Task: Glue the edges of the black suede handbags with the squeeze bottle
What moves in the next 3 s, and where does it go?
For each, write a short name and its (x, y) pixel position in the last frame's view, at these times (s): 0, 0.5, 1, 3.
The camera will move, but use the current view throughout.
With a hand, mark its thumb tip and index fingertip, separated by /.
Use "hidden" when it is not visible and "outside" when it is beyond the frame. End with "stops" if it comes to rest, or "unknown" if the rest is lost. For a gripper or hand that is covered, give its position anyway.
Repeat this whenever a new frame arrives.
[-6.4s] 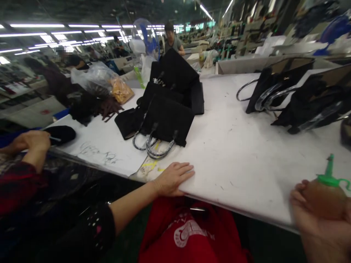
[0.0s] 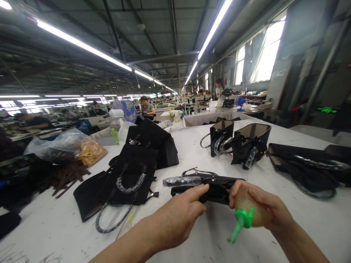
glue squeeze bottle with green nozzle: (252, 210) (243, 189) (245, 185) (226, 185)
black suede handbag: (211, 188) (210, 186) (216, 191) (216, 210)
left hand: (192, 213)/(203, 215) (215, 215)/(221, 223) (203, 188)/(204, 188) (207, 208)/(203, 205)
right hand: (246, 190)/(233, 198) (243, 175)/(236, 175) (245, 175)/(245, 171) (238, 179)/(235, 177)

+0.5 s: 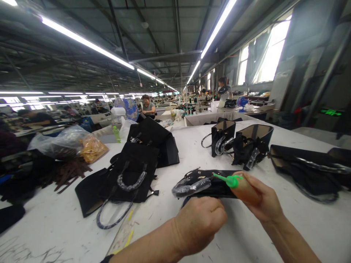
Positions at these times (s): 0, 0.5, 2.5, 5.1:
glue squeeze bottle with green nozzle: (245, 190) (247, 187) (227, 186) outside
black suede handbag: (211, 186) (217, 192) (217, 210) (176, 225)
left hand: (216, 215)/(221, 223) (205, 188)/(205, 188) (207, 208)/(203, 205) (205, 195)/(200, 193)
right hand: (245, 176)/(238, 175) (247, 176)/(248, 172) (240, 180)/(236, 178) (302, 248)/(286, 241)

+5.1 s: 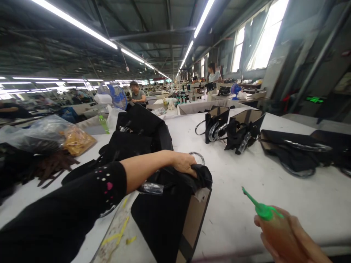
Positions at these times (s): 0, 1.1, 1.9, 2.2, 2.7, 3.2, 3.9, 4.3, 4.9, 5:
glue squeeze bottle with green nozzle: (279, 234) (242, 209) (239, 219) (241, 220) (237, 249) (232, 260) outside (239, 259) outside outside
black suede handbag: (170, 208) (173, 224) stops
left hand: (198, 178)/(193, 178) (206, 186)/(199, 186) (207, 185)/(199, 185) (206, 185)/(201, 185) (207, 184)/(200, 185) stops
right hand: (284, 216)/(270, 211) (239, 208)/(240, 203) (238, 222)/(239, 214) (239, 225)/(239, 216) (239, 251)/(234, 234) outside/(228, 246) outside/(229, 255) outside/(236, 247) outside/(232, 262) outside/(233, 256)

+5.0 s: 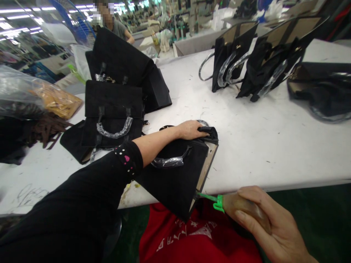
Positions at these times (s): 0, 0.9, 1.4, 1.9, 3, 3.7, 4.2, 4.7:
glue squeeze bottle with green nozzle: (242, 209) (235, 208) (241, 202) (244, 178) (246, 189) (240, 195) (243, 192) (242, 201)
black suede handbag: (177, 172) (175, 173) (176, 161) (174, 173) (169, 189) hidden hidden hidden
left hand: (208, 135)/(201, 137) (208, 135)/(202, 137) (202, 119)/(192, 123) (178, 145)/(179, 147) (161, 169)/(174, 164) unknown
right hand: (238, 208)/(237, 199) (235, 210)/(232, 203) (238, 200)/(237, 195) (242, 179)/(242, 172) (245, 188)/(243, 181) (240, 196)/(239, 190) (241, 192)/(242, 184) (243, 199)/(241, 190)

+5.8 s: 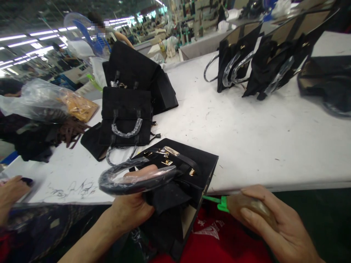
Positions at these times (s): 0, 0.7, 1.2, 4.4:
glue squeeze bottle with green nozzle: (248, 210) (250, 218) (254, 230) hidden
left hand: (163, 185)/(160, 194) (164, 185)/(160, 193) (163, 184)/(169, 187) unknown
right hand: (247, 204)/(244, 196) (249, 222)/(243, 210) (251, 237)/(246, 218) unknown

